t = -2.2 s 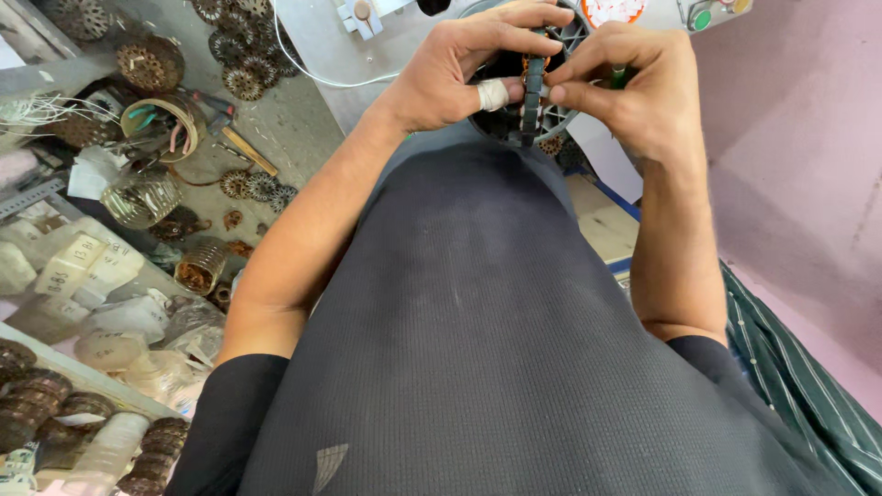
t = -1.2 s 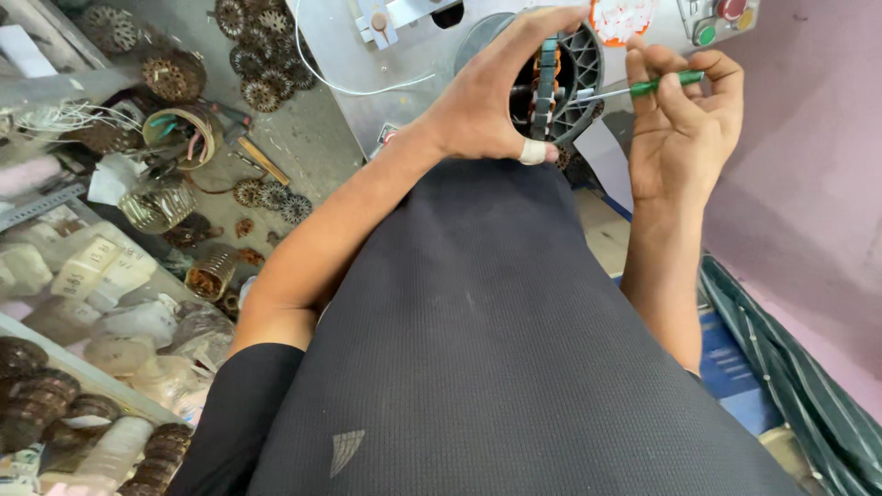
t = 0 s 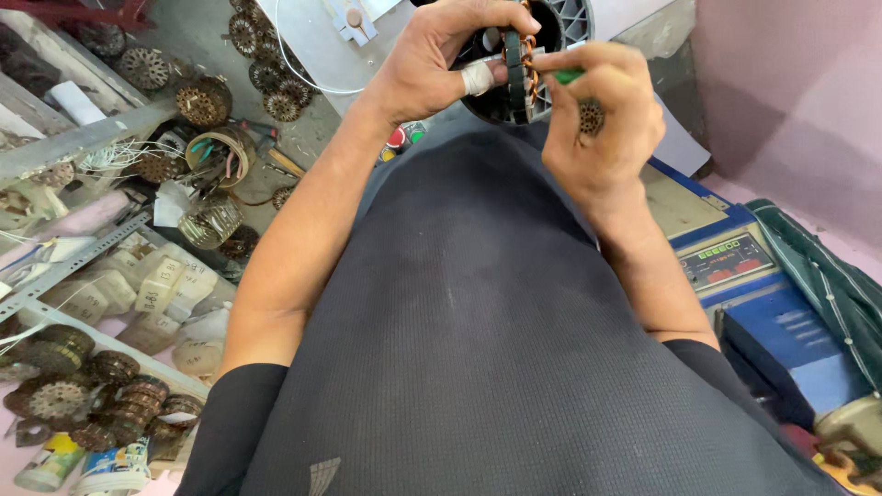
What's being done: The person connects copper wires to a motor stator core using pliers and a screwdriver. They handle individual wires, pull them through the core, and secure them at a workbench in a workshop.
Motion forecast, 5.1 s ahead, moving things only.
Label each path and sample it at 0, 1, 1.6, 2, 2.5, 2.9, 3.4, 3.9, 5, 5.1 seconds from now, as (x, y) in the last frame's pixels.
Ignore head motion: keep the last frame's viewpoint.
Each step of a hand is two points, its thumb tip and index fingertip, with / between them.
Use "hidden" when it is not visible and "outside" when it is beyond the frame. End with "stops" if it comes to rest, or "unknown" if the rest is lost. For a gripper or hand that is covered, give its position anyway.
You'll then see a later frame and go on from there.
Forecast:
copper-wound stator core with shaft: (518, 69) (518, 66) (507, 53) (505, 52) (503, 53) (511, 45) (516, 51) (516, 58) (516, 65) (519, 66)
green-handled screwdriver: (565, 76) hidden (592, 34) (593, 42) (595, 53) (597, 63) (593, 70) (585, 78) (595, 21) (595, 19)
left hand: (506, 75)/(527, 30) (502, 65)/(524, 26) (475, 77)/(481, 25) (477, 79)/(481, 32) (480, 84)/(486, 37) (487, 72)/(496, 26) (497, 65)/(528, 6) (500, 70)/(525, 15) (505, 72)/(522, 22) (503, 74)/(522, 22)
right hand: (552, 65)/(574, 84) (555, 70)/(557, 69) (588, 45)/(586, 31) (578, 48)/(583, 51) (568, 46)/(564, 46) (557, 56)/(563, 48) (546, 50)/(551, 46) (538, 56)/(541, 47) stops

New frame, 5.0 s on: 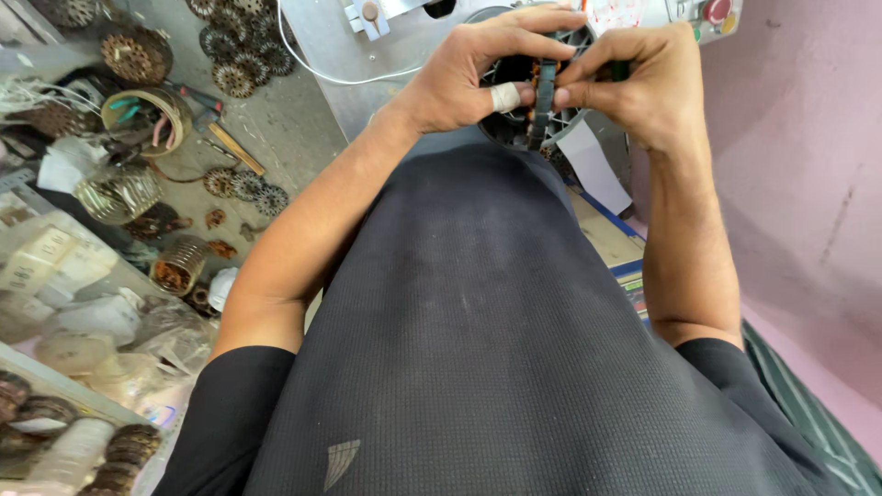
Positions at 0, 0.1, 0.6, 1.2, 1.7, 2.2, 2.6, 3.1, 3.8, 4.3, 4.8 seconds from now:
copper-wound stator core with shaft: (544, 94) (546, 95) (547, 90) (541, 94) (541, 90) (544, 89) (556, 77) (551, 90) stops
green-handled screwdriver: (620, 72) (619, 69) (616, 81) (609, 75) (599, 56) (652, 76) (642, 110) (608, 148) (642, 102) (626, 51) (751, 48)
left hand: (534, 97)/(565, 56) (530, 99)/(564, 56) (523, 106)/(564, 52) (522, 112)/(558, 53) (519, 94)/(552, 43) (546, 155)/(569, 21) (549, 137)/(574, 20) (527, 98)/(571, 46) (520, 93)/(567, 61) (535, 93)/(564, 62) (524, 90)/(571, 51)
right hand: (557, 92)/(570, 80) (558, 93)/(570, 82) (560, 99)/(573, 74) (554, 100)/(565, 74) (558, 100)/(570, 77) (657, 69)/(683, 53) (603, 103)/(675, 98) (577, 128)/(630, 162) (611, 84)/(673, 99) (602, 71)/(645, 55) (714, 27)/(748, 28)

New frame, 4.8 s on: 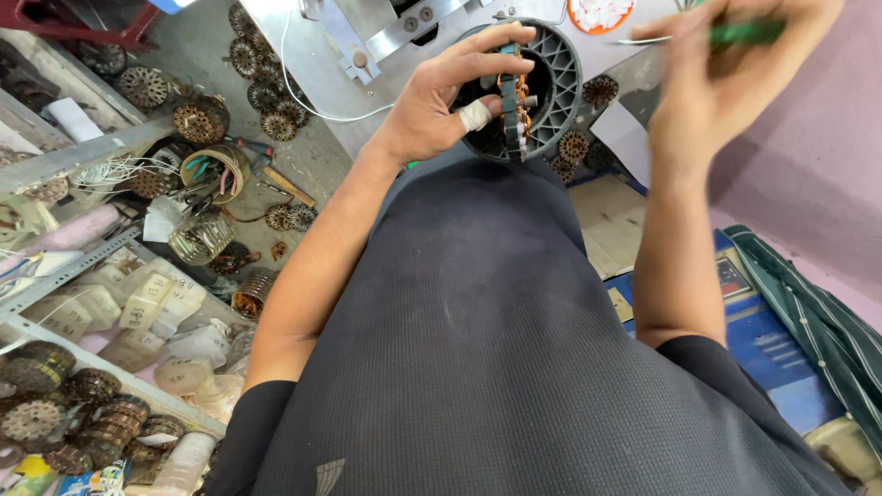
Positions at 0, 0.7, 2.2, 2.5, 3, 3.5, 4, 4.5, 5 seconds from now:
copper-wound stator core with shaft: (513, 102) (512, 109) (503, 122) (503, 126) (498, 127) (495, 126) (501, 122) stops
green-handled screwdriver: (717, 34) hidden (593, 138) (571, 154) (541, 154) (549, 121) (565, 88) (551, 103) (618, 95)
small white insulation piece: hidden hidden (538, 116) (525, 127) (510, 127) hidden hidden hidden hidden
left hand: (493, 110)/(525, 69) (490, 110)/(524, 64) (498, 124)/(504, 85) (481, 140)/(519, 78) (480, 141)/(507, 103) (485, 131)/(506, 99) (484, 135)/(512, 84) (492, 133)/(503, 87) (519, 182)/(525, 48)
right hand: (674, 18)/(709, 15) outside (549, 117)/(555, 111) (533, 131)/(539, 121) (517, 131)/(521, 123) (517, 130)/(517, 114) (517, 124)/(526, 105) (516, 133)/(520, 94) (630, 79)/(660, 63)

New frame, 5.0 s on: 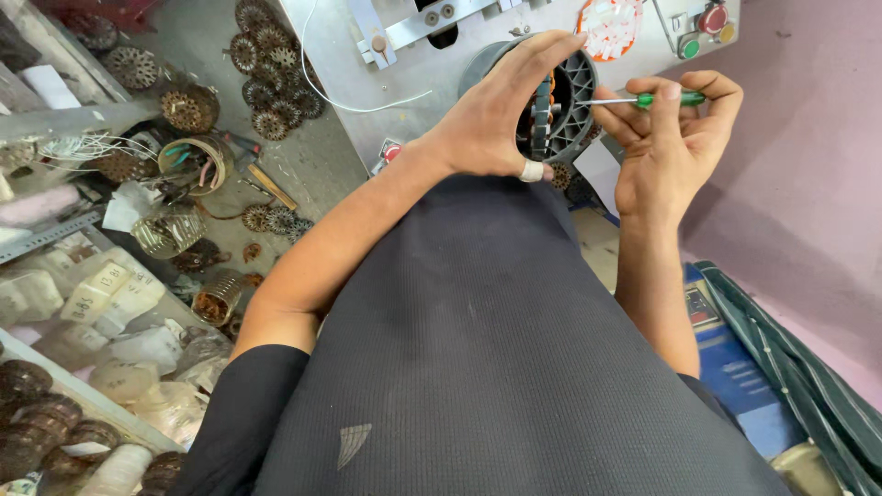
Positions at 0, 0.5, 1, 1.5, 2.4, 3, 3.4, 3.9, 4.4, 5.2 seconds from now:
copper-wound stator core with shaft: (543, 110) (546, 102) (543, 109) (539, 107) (543, 101) (545, 103) (545, 103) (560, 81) (560, 81) (551, 123)
green-handled screwdriver: (648, 99) (601, 151) (605, 139) (594, 113) (681, 97) (657, 114) (642, 125) (623, 139) (588, 153) (601, 162)
left hand: (545, 174)/(576, 39) (551, 156)/(575, 50) (519, 113)/(555, 83) (519, 108)/(560, 77) (518, 105)/(560, 78) (515, 115)/(563, 76) (514, 119)/(564, 74) (564, 110)/(567, 93) (529, 146)/(554, 132) (530, 130)/(565, 93)
right hand: (662, 84)/(690, 74) (574, 133)/(640, 145) (575, 130)/(630, 145) (575, 111)/(618, 106) (652, 84)/(699, 79) (636, 21)/(651, 17) (645, 3)/(654, 3) (590, 114)/(598, 102) (560, 142)/(569, 134) (568, 128)/(578, 122)

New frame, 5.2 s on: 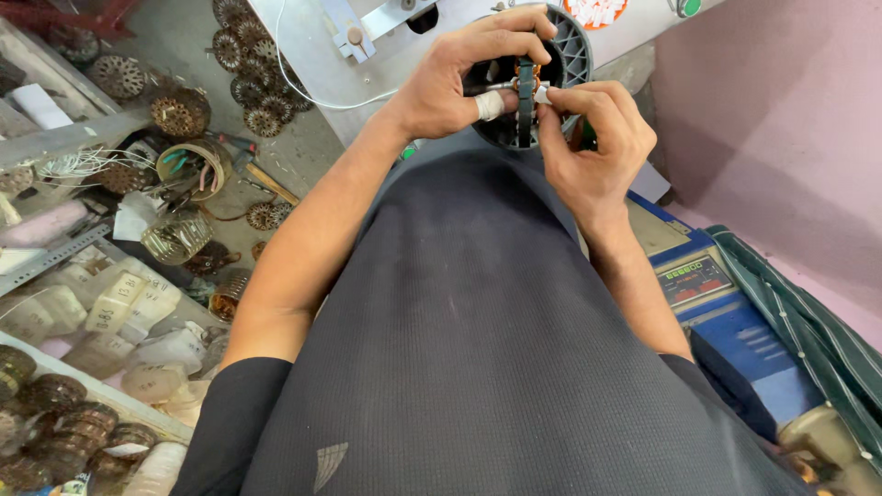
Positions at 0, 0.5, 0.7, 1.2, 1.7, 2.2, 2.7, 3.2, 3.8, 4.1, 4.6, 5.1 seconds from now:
copper-wound stator core with shaft: (526, 96) (522, 93) (523, 95) (523, 92) (519, 84) (517, 91) (518, 90) (520, 98) (521, 89) (519, 91) (511, 78) (514, 81)
green-handled screwdriver: (582, 134) (560, 130) (577, 105) (575, 93) (574, 81) (614, 100) (570, 142) (568, 116) (598, 73) (559, 90) hidden hidden
left hand: (507, 106)/(537, 63) (504, 97)/(536, 59) (503, 96)/(535, 61) (511, 107)/(540, 47) (509, 106)/(532, 46) (523, 148)/(530, 20) (494, 97)/(531, 51) (499, 103)/(529, 74) (502, 89)/(534, 63) (501, 83)/(530, 58) (483, 86)/(526, 41) (490, 85)/(530, 38)
right hand: (545, 100)/(553, 93) (539, 105)/(540, 95) (540, 97)/(545, 90) (536, 98)/(544, 81) (541, 87)/(556, 57) (594, 100)/(658, 81) (542, 128)/(590, 162) (546, 107)/(585, 136) (566, 70)/(621, 64) (542, 81)/(572, 88) outside (588, 13)/(592, 2)

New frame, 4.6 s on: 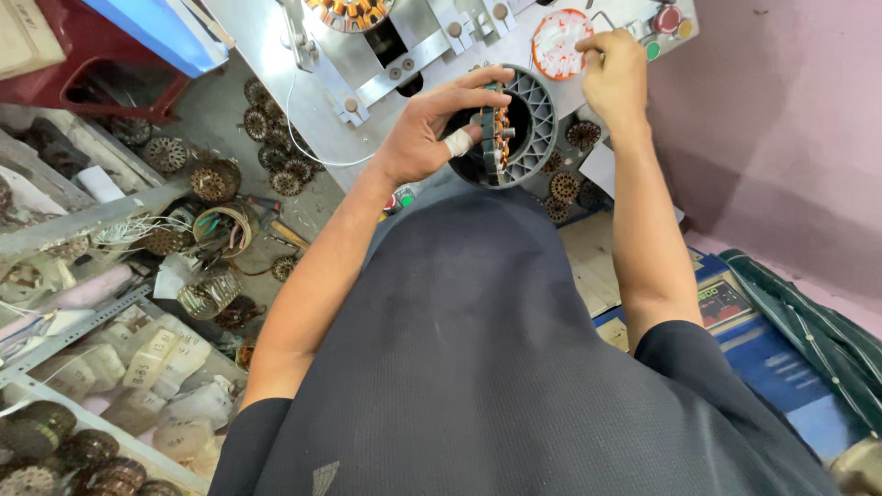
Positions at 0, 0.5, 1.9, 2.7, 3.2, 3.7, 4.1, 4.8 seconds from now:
copper-wound stator core with shaft: (495, 134) (497, 136) (503, 134) (503, 159) (499, 156) (497, 161) (501, 156) (498, 150)
green-handled screwdriver: hidden hidden (556, 195) (560, 191) (533, 181) (566, 158) (574, 152) (588, 141)
small white insulation piece: hidden hidden (512, 178) (517, 154) (510, 150) hidden hidden hidden
left hand: (471, 142)/(503, 104) (478, 140)/(507, 101) (504, 179)/(503, 167) (486, 166)/(510, 135) (485, 153)/(510, 130) (486, 161)/(509, 129) (491, 165)/(510, 124) (502, 195)/(516, 107)
right hand: (587, 49)/(581, 42) (572, 68)/(574, 59) (525, 173)/(531, 163) (521, 160)/(524, 153) (515, 160)/(512, 153) (517, 160)/(516, 146) (516, 156)/(520, 142) (566, 146)/(585, 104)

